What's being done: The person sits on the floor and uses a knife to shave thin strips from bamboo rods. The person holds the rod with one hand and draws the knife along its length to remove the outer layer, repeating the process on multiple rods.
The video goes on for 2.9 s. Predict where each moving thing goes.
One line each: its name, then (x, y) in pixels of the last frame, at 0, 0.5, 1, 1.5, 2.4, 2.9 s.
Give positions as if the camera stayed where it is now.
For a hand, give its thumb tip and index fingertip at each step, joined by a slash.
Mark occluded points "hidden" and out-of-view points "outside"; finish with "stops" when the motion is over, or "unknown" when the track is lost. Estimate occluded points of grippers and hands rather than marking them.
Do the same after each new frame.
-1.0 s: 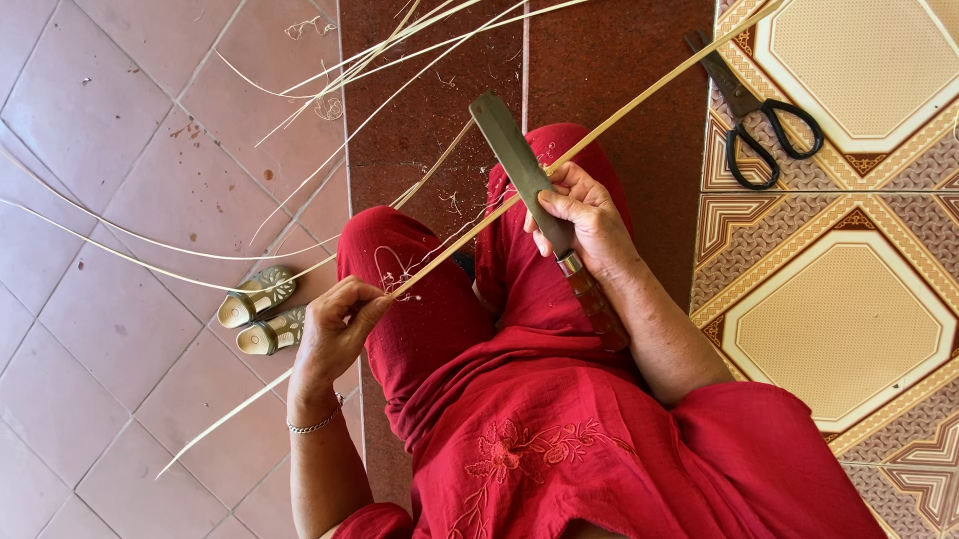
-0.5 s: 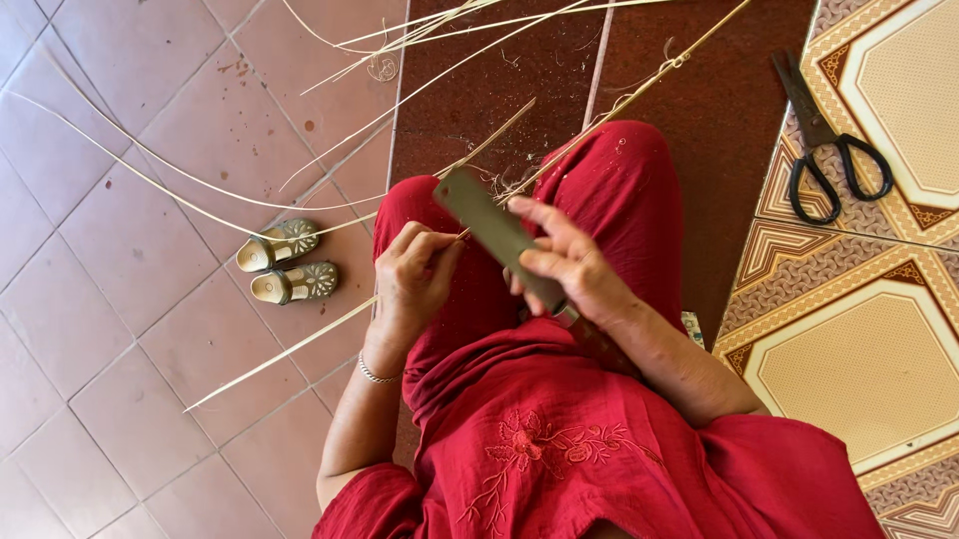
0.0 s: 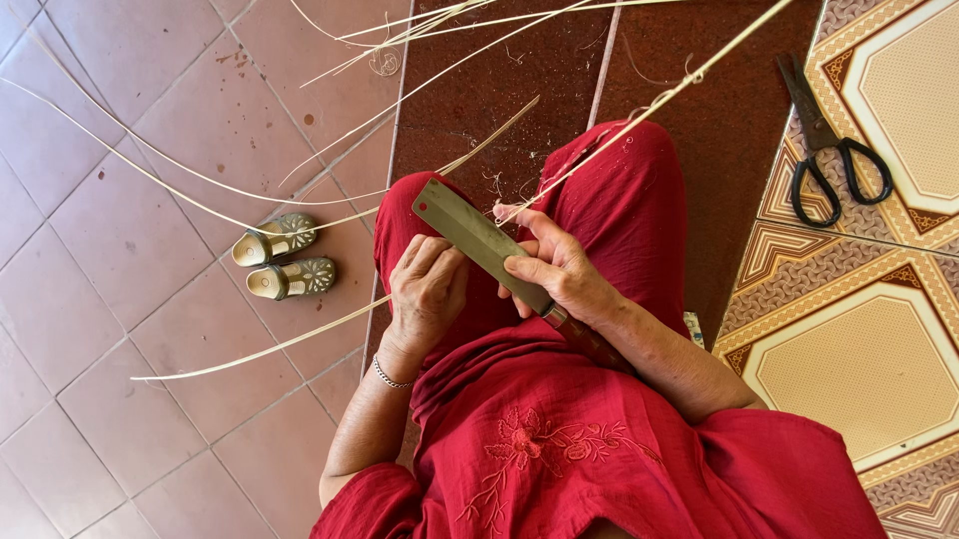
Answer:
broad-bladed knife with wooden handle: (520, 277) (529, 262) (552, 248) (619, 216) (522, 305) (538, 267)
long thin bamboo strip: (496, 226) (479, 237) (482, 239) (482, 227) (474, 227) (489, 243)
left hand: (464, 255)/(467, 250) (459, 251)/(459, 249) (455, 264)/(451, 261) (425, 269)/(421, 270) (438, 262)/(434, 260) (463, 277)/(456, 250)
right hand: (512, 261)/(498, 213) (528, 243)/(521, 193) (548, 229)/(546, 176) (611, 188)/(610, 135) (514, 288)/(498, 232) (536, 248)/(524, 212)

